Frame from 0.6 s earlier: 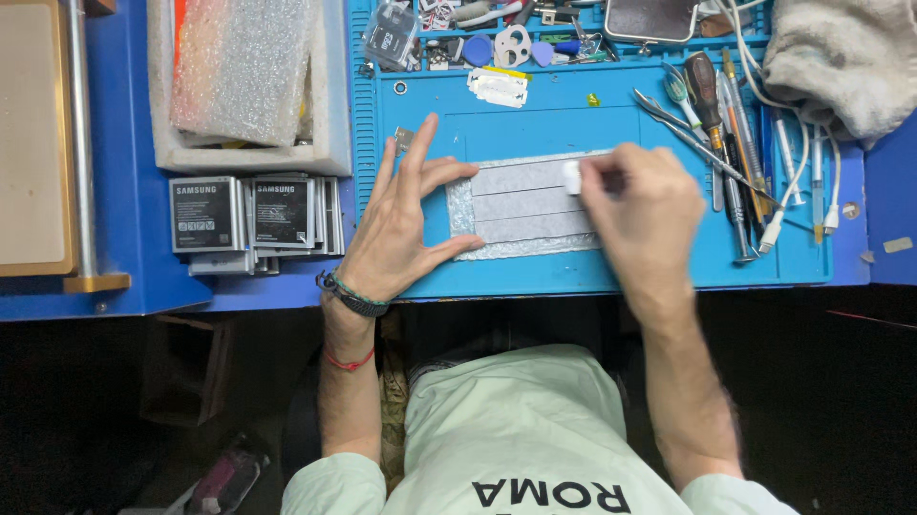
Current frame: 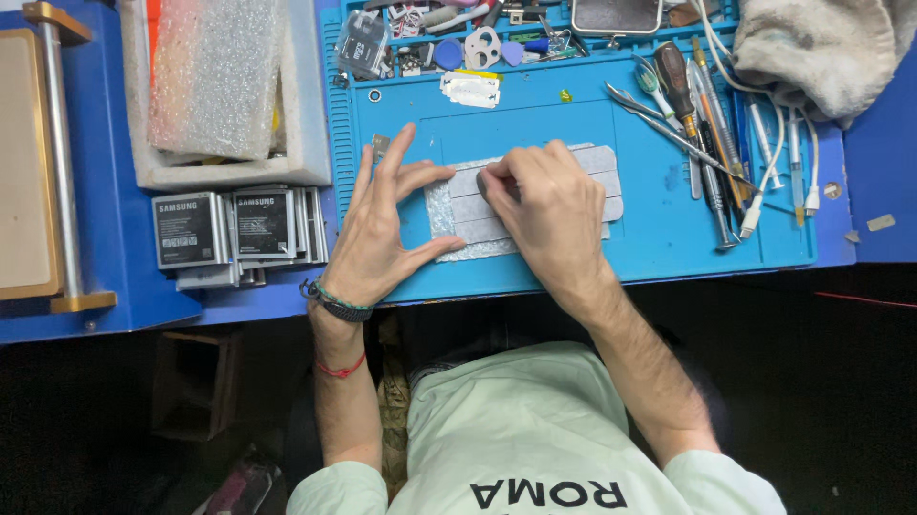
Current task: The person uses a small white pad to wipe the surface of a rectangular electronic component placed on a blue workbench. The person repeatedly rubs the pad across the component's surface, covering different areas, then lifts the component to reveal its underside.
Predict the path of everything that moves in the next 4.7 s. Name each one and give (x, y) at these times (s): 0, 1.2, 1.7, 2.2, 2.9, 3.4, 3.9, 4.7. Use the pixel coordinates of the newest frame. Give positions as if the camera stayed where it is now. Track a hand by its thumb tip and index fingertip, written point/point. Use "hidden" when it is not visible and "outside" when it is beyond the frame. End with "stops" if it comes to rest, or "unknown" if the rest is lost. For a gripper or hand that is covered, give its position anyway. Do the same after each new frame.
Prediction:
small white wiping pad: (486, 183) (598, 149) (540, 190) (487, 211) (611, 198) (609, 207) (572, 208) (498, 222)
right hand: (488, 170)/(507, 182) (600, 128)/(608, 138) (541, 177)/(555, 183) (487, 195)/(503, 205) (626, 179)/(626, 189) (619, 187)/(624, 196) (582, 191)/(588, 203) (501, 206)/(509, 216)

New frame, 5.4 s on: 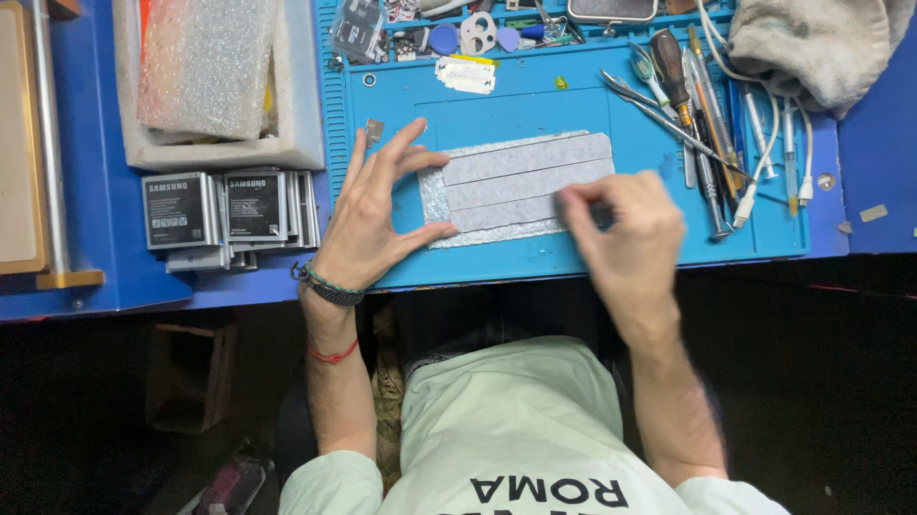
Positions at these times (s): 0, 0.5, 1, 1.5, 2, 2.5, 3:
small white wiping pad: (560, 207) (555, 208) (539, 207) (636, 181) stops
grey striped rectangular phone panel: (529, 182) (529, 182) (529, 182) (529, 182) (531, 180) (538, 184) (574, 202)
left hand: (462, 232)/(420, 125) (463, 230)/(423, 125) (461, 231)/(420, 124) (458, 218)/(437, 144) (503, 225)/(487, 148) (512, 227)/(506, 155) (549, 183)/(556, 198)
right hand: (563, 190)/(573, 199) (561, 189)/(571, 194) (540, 194)/(554, 197) (637, 158)/(655, 155) (637, 140)/(638, 142) (657, 146)/(664, 144) (713, 129)/(690, 135)

